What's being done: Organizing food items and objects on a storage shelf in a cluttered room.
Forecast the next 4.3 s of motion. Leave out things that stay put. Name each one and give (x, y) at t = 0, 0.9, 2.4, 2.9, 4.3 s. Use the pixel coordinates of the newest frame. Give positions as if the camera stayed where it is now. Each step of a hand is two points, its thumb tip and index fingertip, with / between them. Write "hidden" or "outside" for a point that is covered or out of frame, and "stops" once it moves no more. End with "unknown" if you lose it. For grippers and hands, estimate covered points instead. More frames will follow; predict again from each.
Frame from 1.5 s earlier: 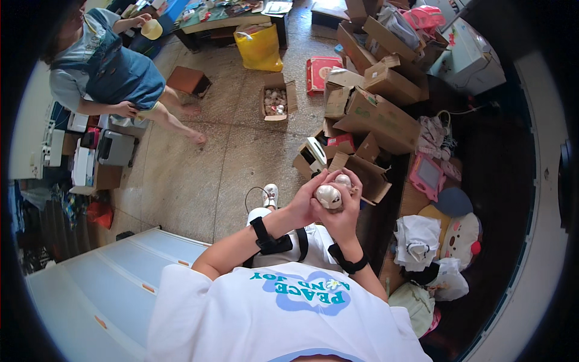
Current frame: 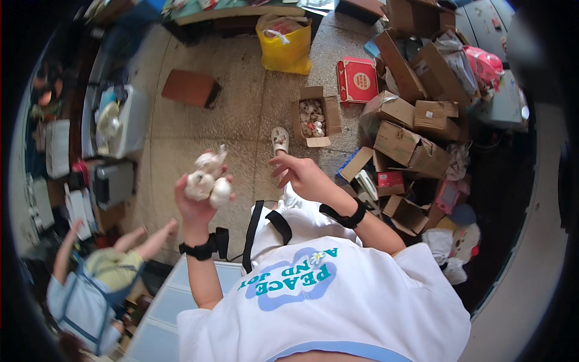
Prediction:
pair of white garlic bulbs: (204, 175) (184, 20) outside (222, 1) hidden
white garlic bulb: (220, 192) hidden hidden hidden (97, 196)
left hand: (182, 175)/(211, 154) (182, 13)/(185, 17) (138, 22)/(135, 33) (135, 26)/(132, 37) (102, 209)/(109, 203)
right hand: (288, 176)/(275, 168) (175, 30)/(181, 10) (222, 2)/outside (225, 5)/(235, 3) (89, 194)/(99, 194)

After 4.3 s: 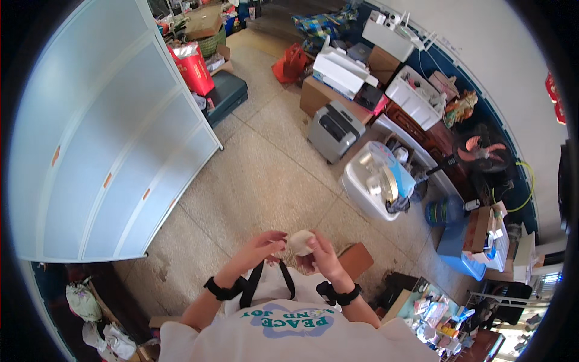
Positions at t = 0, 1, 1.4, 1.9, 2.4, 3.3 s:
white garlic bulb: (301, 243) (209, 44) (215, 15) outside outside outside
left hand: (283, 242)/(287, 236) (203, 42)/(209, 44) (211, 14)/(216, 16) outside outside outside
right hand: (312, 238)/(303, 239) (252, 33)/(250, 35) (252, 5)/(251, 6) outside outside outside

